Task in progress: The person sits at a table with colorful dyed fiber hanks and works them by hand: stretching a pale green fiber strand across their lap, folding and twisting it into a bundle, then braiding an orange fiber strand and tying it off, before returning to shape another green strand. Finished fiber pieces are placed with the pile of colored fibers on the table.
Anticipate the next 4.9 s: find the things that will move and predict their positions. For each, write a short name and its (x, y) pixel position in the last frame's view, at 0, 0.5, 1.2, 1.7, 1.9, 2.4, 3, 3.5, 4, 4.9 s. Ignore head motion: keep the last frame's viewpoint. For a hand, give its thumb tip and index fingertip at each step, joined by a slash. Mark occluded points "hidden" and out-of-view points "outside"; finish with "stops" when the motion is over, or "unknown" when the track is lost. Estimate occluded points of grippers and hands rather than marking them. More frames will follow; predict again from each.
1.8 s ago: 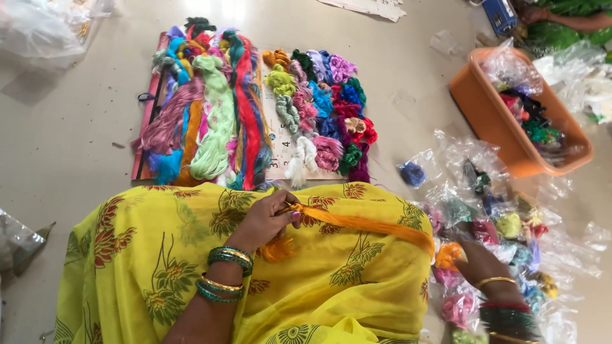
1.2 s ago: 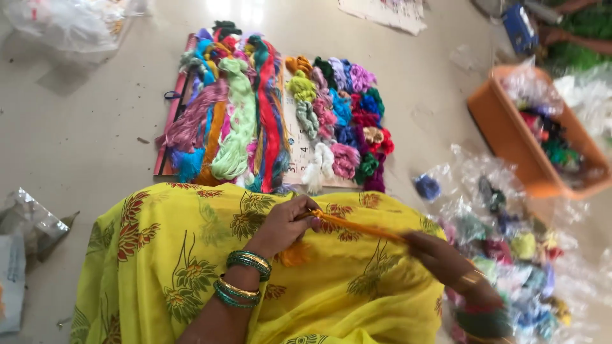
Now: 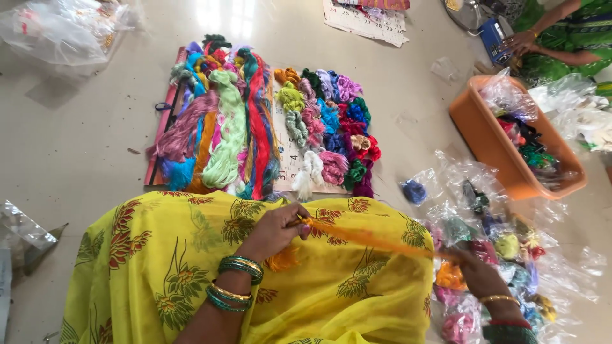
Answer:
orange fiber strand: (363, 238) (395, 248) (368, 242) (381, 239) (355, 224) (360, 237) (364, 229) (357, 240) (355, 223) (385, 239)
left hand: (306, 228)/(306, 220) (311, 232)/(313, 223) (304, 220)/(305, 213) (301, 213)/(298, 209) (296, 207)/(294, 205) (303, 217)/(303, 212) (296, 210)/(296, 207) (305, 222)/(305, 214) (301, 214)/(301, 210) (300, 215)/(301, 210)
right hand: (459, 266)/(447, 251) (349, 227)/(347, 203) (452, 263)/(454, 249) (343, 226)/(334, 206) (415, 239)/(412, 224) (397, 248)/(412, 224) (445, 248)/(441, 236) (381, 238)/(386, 212) (417, 241)/(408, 221) (323, 223)/(313, 208)

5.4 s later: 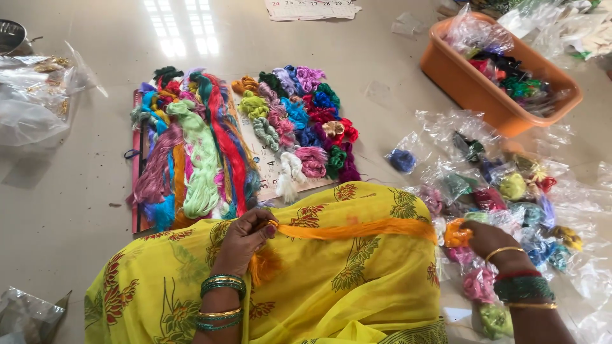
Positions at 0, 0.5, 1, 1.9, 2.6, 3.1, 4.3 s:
orange fiber strand: (349, 230) (354, 224) (349, 225) (318, 214) (328, 229) (318, 215) (321, 218)
left hand: (275, 227)/(274, 222) (269, 228)/(267, 218) (265, 225)/(263, 218) (261, 222)/(261, 219) (268, 224)/(267, 219) (264, 224)/(265, 220) (263, 228)/(261, 220)
right hand: (469, 231)/(459, 220) (286, 222)/(276, 202) (451, 213)/(444, 205) (372, 206)/(362, 193) (351, 216)/(346, 198) (375, 210)/(364, 201) (378, 205)/(364, 201)

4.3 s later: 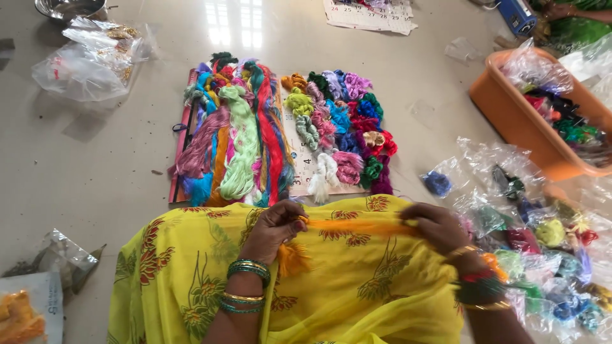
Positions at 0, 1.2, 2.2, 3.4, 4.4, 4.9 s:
orange fiber strand: (359, 226) (352, 218) (391, 237) (378, 237) (316, 250) (306, 252)
left hand: (303, 224)/(302, 216) (298, 219)/(298, 213) (303, 225)/(300, 217) (299, 226)/(298, 217) (419, 270)/(414, 241) (375, 231)/(381, 241)
right hand: (418, 225)/(403, 218) (408, 225)/(393, 218) (322, 229)/(316, 225) (309, 246)/(307, 208) (426, 255)/(416, 244) (387, 278)/(381, 268)

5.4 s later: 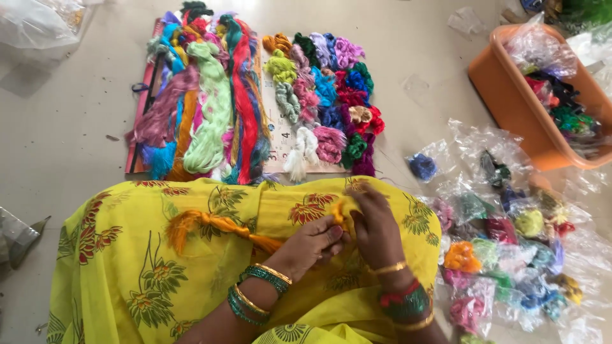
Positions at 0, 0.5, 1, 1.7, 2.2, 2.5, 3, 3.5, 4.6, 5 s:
orange fiber strand: (258, 240) (258, 240) (252, 236) (264, 244) (266, 244) (266, 244) (266, 243) (265, 245) (271, 240) (260, 240)
left hand: (342, 228)/(346, 238) (336, 226)/(342, 234) (333, 227)/(333, 229) (345, 233)/(339, 223) (337, 231)/(330, 223) (339, 230)/(339, 223) (333, 234)/(340, 226) (337, 226)/(342, 229) (341, 236)/(335, 232) (338, 255)/(339, 238)
right hand: (353, 214)/(351, 198) (347, 238)/(338, 226) (351, 249)/(345, 238) (356, 251)/(359, 235) (344, 238)/(346, 229) (348, 236)/(346, 232) (352, 237)/(349, 230) (352, 237)/(352, 228) (386, 246)/(384, 231) (368, 253)/(356, 225)

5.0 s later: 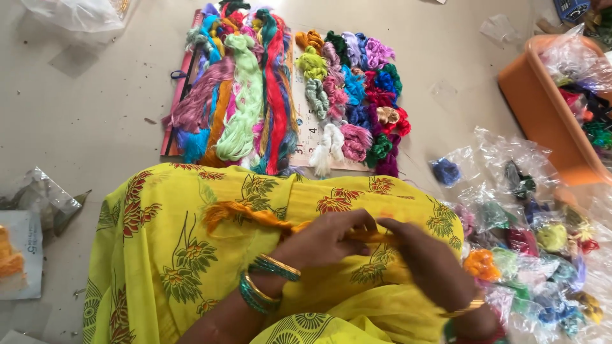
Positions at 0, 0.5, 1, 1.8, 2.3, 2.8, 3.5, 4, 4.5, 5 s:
orange fiber strand: (292, 227) (364, 231) (363, 236) (359, 240) (358, 234) (363, 235) (371, 232) (375, 243) (378, 233) (376, 236)
left hand: (368, 248)/(370, 232) (340, 227)/(333, 236) (364, 236)/(377, 199) (365, 255)/(364, 262) (364, 242)/(364, 234) (363, 230)/(368, 228) (359, 234)/(354, 226) (374, 251)/(376, 216) (365, 228)/(364, 238) (361, 227)/(357, 229)
right hand: (396, 249)/(386, 220) (461, 248)/(454, 233) (405, 271)/(392, 257) (375, 248)/(357, 221) (371, 245)/(365, 228) (381, 240)/(380, 228) (402, 234)/(397, 230) (413, 250)/(404, 238) (412, 229)/(402, 223) (395, 247)/(393, 223)

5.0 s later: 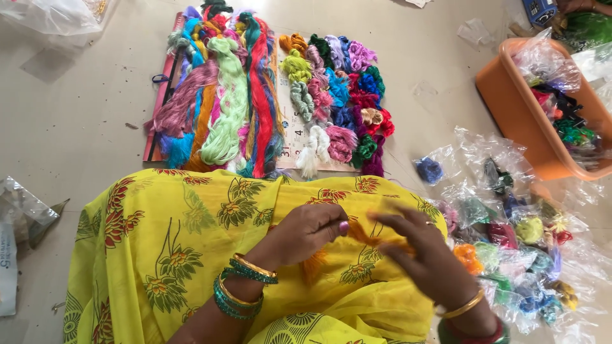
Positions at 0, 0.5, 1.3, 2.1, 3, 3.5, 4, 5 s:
orange fiber strand: (361, 235) (312, 258) (383, 204) (326, 235) (310, 198) (282, 162) (306, 129) (296, 138)
mauve fiber hank: (183, 104) (183, 104) (183, 104) (183, 104) (183, 104) (183, 104) (183, 104) (177, 86)
left hand: (347, 227)/(343, 229) (337, 220)/(333, 223) (339, 231)/(347, 223) (279, 172)/(293, 177) (312, 194)/(323, 190) (267, 172)/(285, 162) (213, 150)/(215, 149) (174, 105)/(158, 103)
right hand: (380, 245)/(378, 222) (357, 230)/(356, 196) (443, 191)/(405, 175) (358, 280)/(345, 268) (326, 204)/(324, 193) (289, 182)/(279, 167) (290, 153)/(296, 135) (256, 73)/(250, 70)

